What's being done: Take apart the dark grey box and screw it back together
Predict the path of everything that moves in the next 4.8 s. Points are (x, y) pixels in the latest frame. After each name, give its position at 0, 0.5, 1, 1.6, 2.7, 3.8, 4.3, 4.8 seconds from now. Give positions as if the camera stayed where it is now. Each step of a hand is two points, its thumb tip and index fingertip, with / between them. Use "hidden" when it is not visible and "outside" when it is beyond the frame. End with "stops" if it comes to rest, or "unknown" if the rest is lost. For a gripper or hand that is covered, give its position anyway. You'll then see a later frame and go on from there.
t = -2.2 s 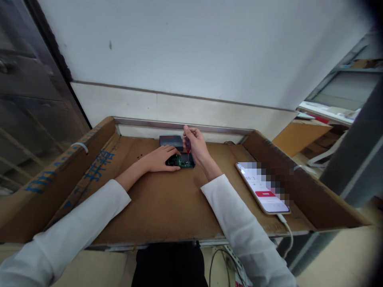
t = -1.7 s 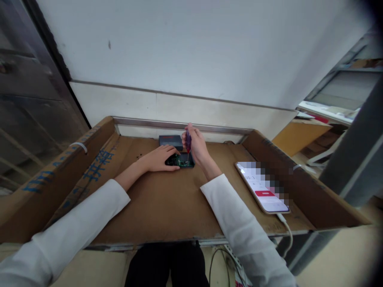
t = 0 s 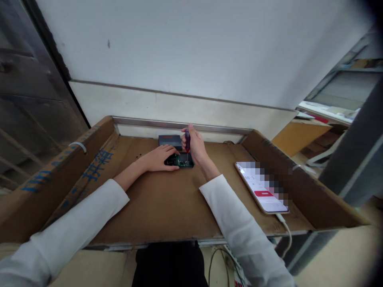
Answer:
right hand: (190, 121)/(183, 132) (191, 122)/(185, 132) (188, 123)/(185, 132) (200, 120)/(191, 132) (193, 123)/(190, 132) (187, 124)/(191, 130) (186, 133)/(187, 134) (192, 125)/(194, 132)

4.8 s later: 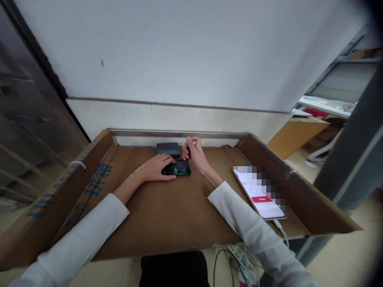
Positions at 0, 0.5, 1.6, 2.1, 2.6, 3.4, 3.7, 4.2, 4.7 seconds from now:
right hand: (188, 137)/(191, 141) (188, 144)/(190, 145) (197, 135)/(192, 142) (195, 136)/(187, 142) (189, 140)/(189, 143) (183, 144)/(185, 142) (192, 137)/(188, 143) stops

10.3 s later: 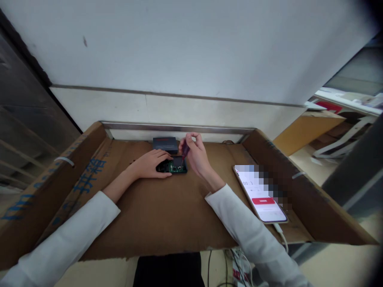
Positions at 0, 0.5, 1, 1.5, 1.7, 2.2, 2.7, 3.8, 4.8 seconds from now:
right hand: (187, 134)/(189, 138) (186, 135)/(187, 138) (190, 133)/(183, 140) (192, 132)/(184, 141) (196, 130)/(185, 140) (193, 131)/(187, 138) (191, 132)/(189, 137) (197, 132)/(190, 139) (195, 132)/(188, 143)

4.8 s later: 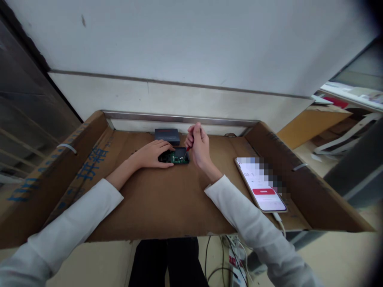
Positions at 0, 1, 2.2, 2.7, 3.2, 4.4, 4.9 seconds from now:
purple and red screwdriver: (190, 144) (188, 142) (188, 143) (192, 140) (192, 141) (204, 136) hidden
right hand: (199, 121)/(190, 133) (191, 132)/(192, 133) (188, 126)/(193, 129) (202, 119)/(193, 128) (202, 121)/(194, 128) (214, 119)/(214, 118) (194, 143)/(195, 140)

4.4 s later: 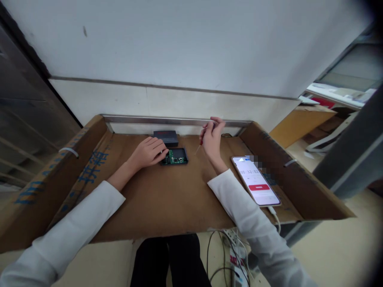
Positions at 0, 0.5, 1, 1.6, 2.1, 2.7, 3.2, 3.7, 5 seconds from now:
purple and red screwdriver: (202, 136) hidden hidden (204, 148) stops
green circuit board: (172, 158) (172, 158) (172, 158) (172, 159) (165, 149) (167, 145) (163, 149) (167, 150) (171, 159)
left hand: (166, 150)/(163, 153) (145, 149)/(136, 156) (139, 156)/(131, 162) (172, 166)/(166, 151) (165, 159)/(157, 139) (166, 156)/(152, 132) (160, 157)/(154, 147) (166, 161)/(159, 142) (166, 160)/(167, 144)
right hand: (210, 120)/(211, 119) (192, 144)/(193, 141) (181, 145)/(184, 145) (183, 148)/(180, 146) (187, 133)/(182, 149) (175, 144)/(177, 150) (177, 144)/(180, 146) (174, 143)/(185, 152) (184, 169)/(179, 148)

